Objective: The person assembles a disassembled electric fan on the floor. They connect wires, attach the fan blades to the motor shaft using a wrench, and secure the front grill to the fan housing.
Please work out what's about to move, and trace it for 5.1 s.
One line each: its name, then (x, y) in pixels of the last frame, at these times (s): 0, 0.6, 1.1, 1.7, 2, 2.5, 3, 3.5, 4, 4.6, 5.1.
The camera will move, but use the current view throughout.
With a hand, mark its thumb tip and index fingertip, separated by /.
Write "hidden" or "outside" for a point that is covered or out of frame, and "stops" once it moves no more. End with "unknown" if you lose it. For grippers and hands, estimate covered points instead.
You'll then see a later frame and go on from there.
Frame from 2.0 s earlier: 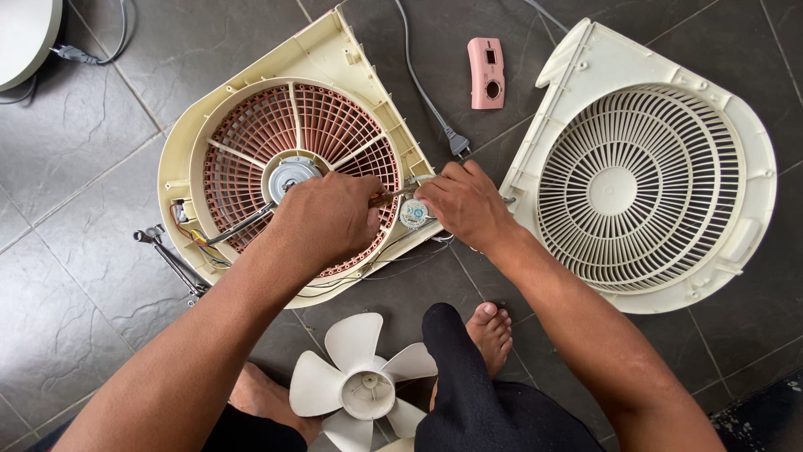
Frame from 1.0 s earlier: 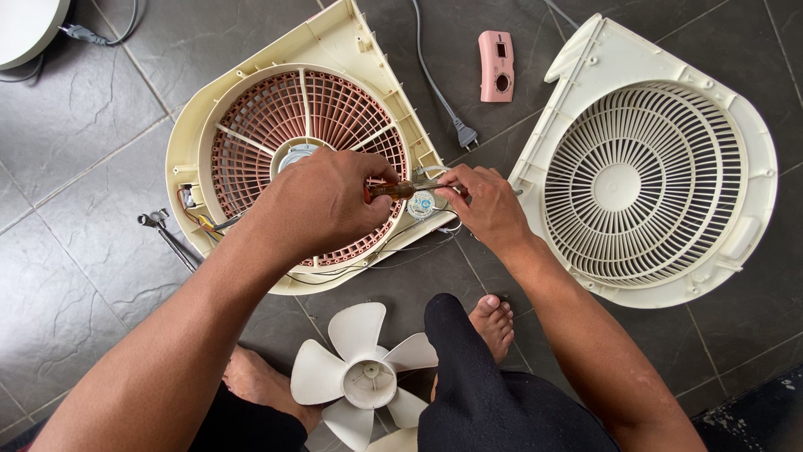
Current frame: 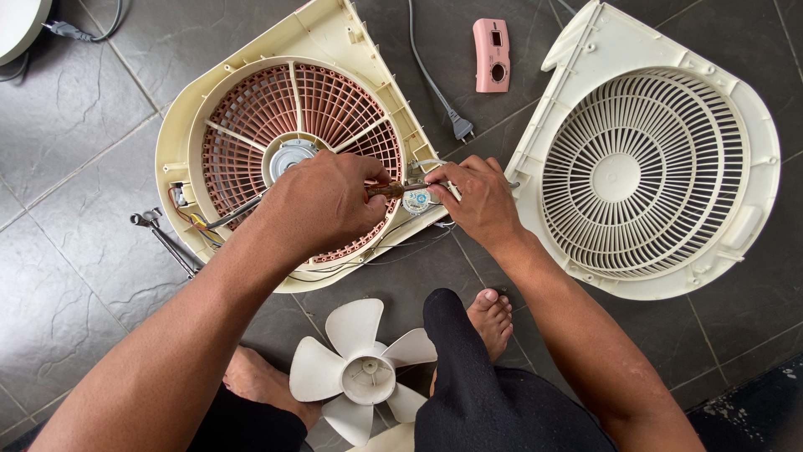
orange-handled screwdriver: (395, 190) (396, 191) (398, 188) (418, 176) hidden hidden hidden hidden (438, 167) (441, 166) (438, 157)
left hand: (376, 199)/(381, 190) (380, 200)/(384, 189) (383, 200)/(388, 188) (400, 181)/(404, 164) (408, 180)/(411, 157) (417, 178)/(422, 150) (418, 176)/(423, 146) (414, 178)/(422, 150) (439, 168)/(397, 155) (435, 174)/(413, 151) (421, 182)/(413, 155)
right hand: (428, 191)/(432, 181) (428, 191)/(432, 183) (429, 191)/(432, 182) (422, 191)/(426, 180) (426, 188)/(434, 186) (424, 169)/(432, 168) (421, 165)/(427, 165) (430, 180)/(428, 171) (422, 175)/(418, 169) (429, 178)/(426, 169) (431, 179)/(435, 175)

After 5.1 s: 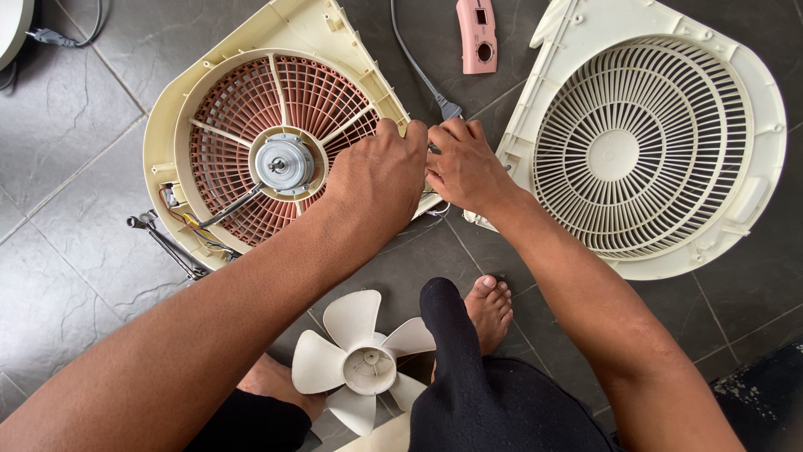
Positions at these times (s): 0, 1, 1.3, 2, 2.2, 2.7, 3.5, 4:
orange-handled screwdriver: (428, 148) hidden hidden (439, 159) (440, 160) (443, 162) (440, 154) (434, 144)
left hand: (409, 178)/(398, 149) (413, 190)/(420, 159) (425, 191)/(429, 175) (428, 186)/(405, 150) (418, 194)/(430, 151) (433, 191)/(426, 145) (411, 188)/(413, 140) (434, 169)/(406, 146)
right hand: (423, 171)/(427, 166) (413, 172)/(425, 168) (422, 178)/(419, 158) (419, 175)/(422, 153) (423, 172)/(425, 162) (426, 168)/(424, 153) (427, 165)/(416, 144) (414, 158)/(422, 140)

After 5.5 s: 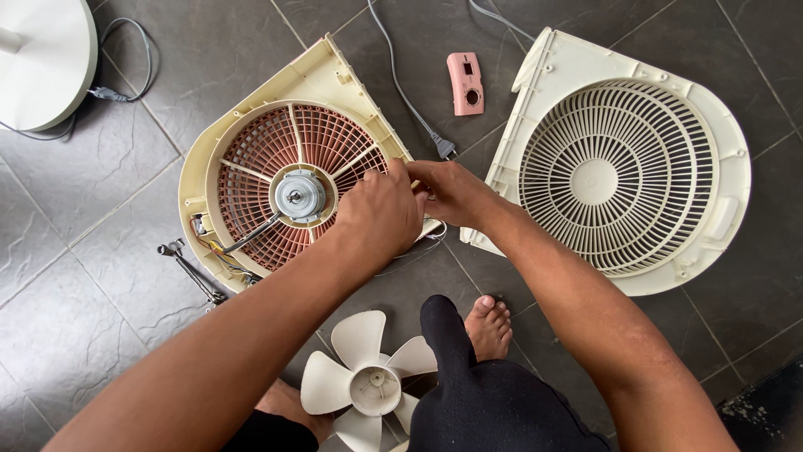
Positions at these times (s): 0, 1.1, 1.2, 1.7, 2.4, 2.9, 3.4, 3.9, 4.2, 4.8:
left hand: (415, 200)/(386, 186) (408, 197)/(396, 197) (407, 201)/(393, 199) (411, 213)/(411, 178) (422, 221)/(418, 196) (415, 231)/(420, 221) (427, 192)/(401, 191) (413, 195)/(399, 203) (407, 216)/(410, 208) (413, 222)/(408, 217)
right hand: (412, 198)/(399, 179) (410, 211)/(396, 192) (413, 207)/(400, 186) (409, 205)/(409, 192) (423, 207)/(424, 200) (424, 207)/(424, 199) (418, 212)/(421, 204) (411, 208)/(405, 194) (421, 208)/(417, 199) (423, 211)/(423, 202)

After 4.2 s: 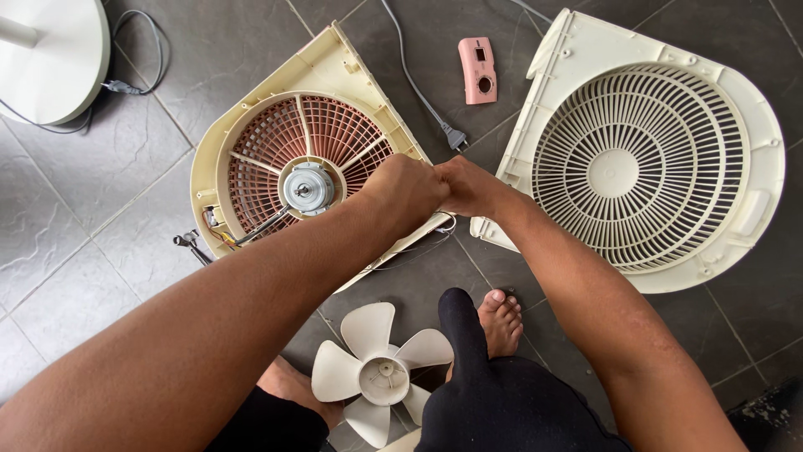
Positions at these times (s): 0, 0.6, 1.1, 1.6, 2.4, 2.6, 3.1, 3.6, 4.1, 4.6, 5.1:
orange-handled screwdriver: hidden hidden hidden (422, 194) (434, 185) (428, 186) (429, 183) (418, 195) (408, 206) (419, 192) (432, 178)
left hand: (413, 210)/(416, 201) (419, 215)/(414, 210) (408, 209)/(406, 198) (406, 200)/(398, 215) (430, 182)/(409, 190) (409, 204)/(400, 198) (415, 203)/(401, 195) (408, 222)/(407, 221) (417, 190)/(408, 211) (420, 191)/(401, 193) (420, 205)/(407, 193)
right hand: (427, 201)/(423, 192) (429, 204)/(429, 195) (421, 199)/(421, 192) (415, 203)/(406, 190) (419, 201)/(416, 194) (419, 199)/(418, 195) (416, 200)/(409, 192) (420, 205)/(420, 196) (412, 212)/(405, 198) (430, 169)/(420, 152) (435, 189)/(420, 168)

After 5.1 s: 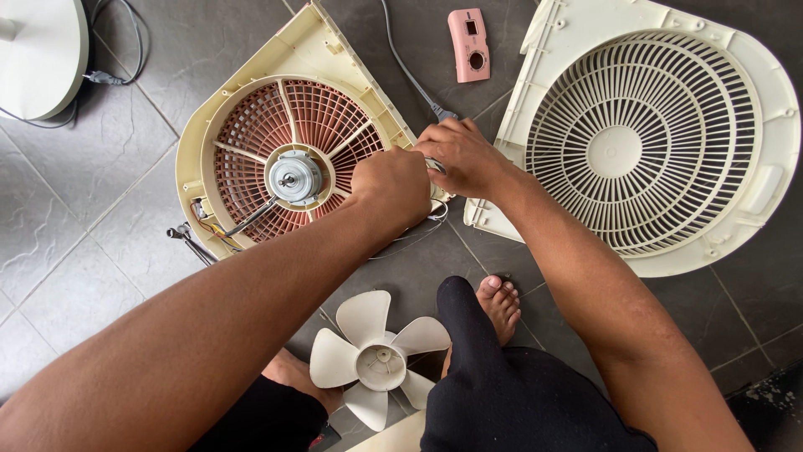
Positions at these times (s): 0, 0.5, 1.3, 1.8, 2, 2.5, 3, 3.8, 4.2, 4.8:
orange-handled screwdriver: (424, 164) (424, 162) (409, 172) (400, 206) (403, 194) (412, 164) (401, 181) (380, 213) (330, 284) (278, 315)
left hand: (413, 194)/(399, 181) (403, 190)/(399, 178) (391, 211)/(391, 198) (406, 185)/(402, 203) (398, 194)/(392, 203) (415, 181)/(392, 188) (428, 202)/(420, 185) (376, 217)/(355, 212) (325, 297)/(308, 278) (284, 321)/(269, 312)
right hand: (428, 176)/(412, 155) (429, 175)/(420, 157) (425, 181)/(407, 154) (411, 197)/(405, 179) (429, 165)/(425, 147) (425, 169)/(421, 149) (418, 167)/(421, 158) (405, 206)/(395, 184) (386, 248)/(386, 233) (349, 251)/(352, 237)

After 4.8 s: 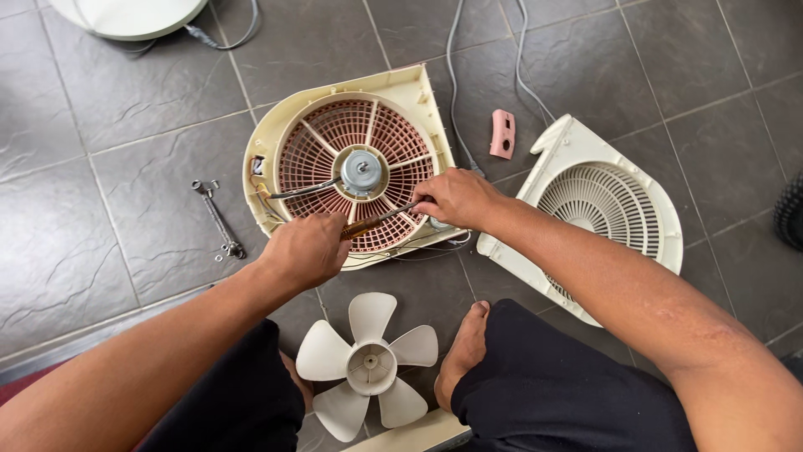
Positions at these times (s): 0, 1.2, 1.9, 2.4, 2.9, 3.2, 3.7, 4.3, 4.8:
orange-handled screwdriver: (364, 225) (318, 262) (370, 310) stops
white five-blade fan propeller: (371, 368) (386, 354) (438, 227) (385, 207) (417, 200) (412, 173) (395, 159) (412, 153) (424, 122)
left hand: (345, 245)/(331, 237) (304, 286)/(295, 274) (348, 316)/(348, 305) (337, 222)/(348, 232) (326, 180)/(333, 184) (313, 168)/(318, 175) (311, 161)/(317, 166) (296, 136)/(350, 151) (342, 158)/(342, 152)
right hand: (416, 211)/(417, 205) (397, 336)/(401, 329) (460, 214)/(472, 213) (420, 185)/(411, 167) (398, 173)/(380, 145) (436, 161)/(419, 154) (411, 212)/(409, 142) (422, 164)/(409, 111) (461, 104)/(444, 109)

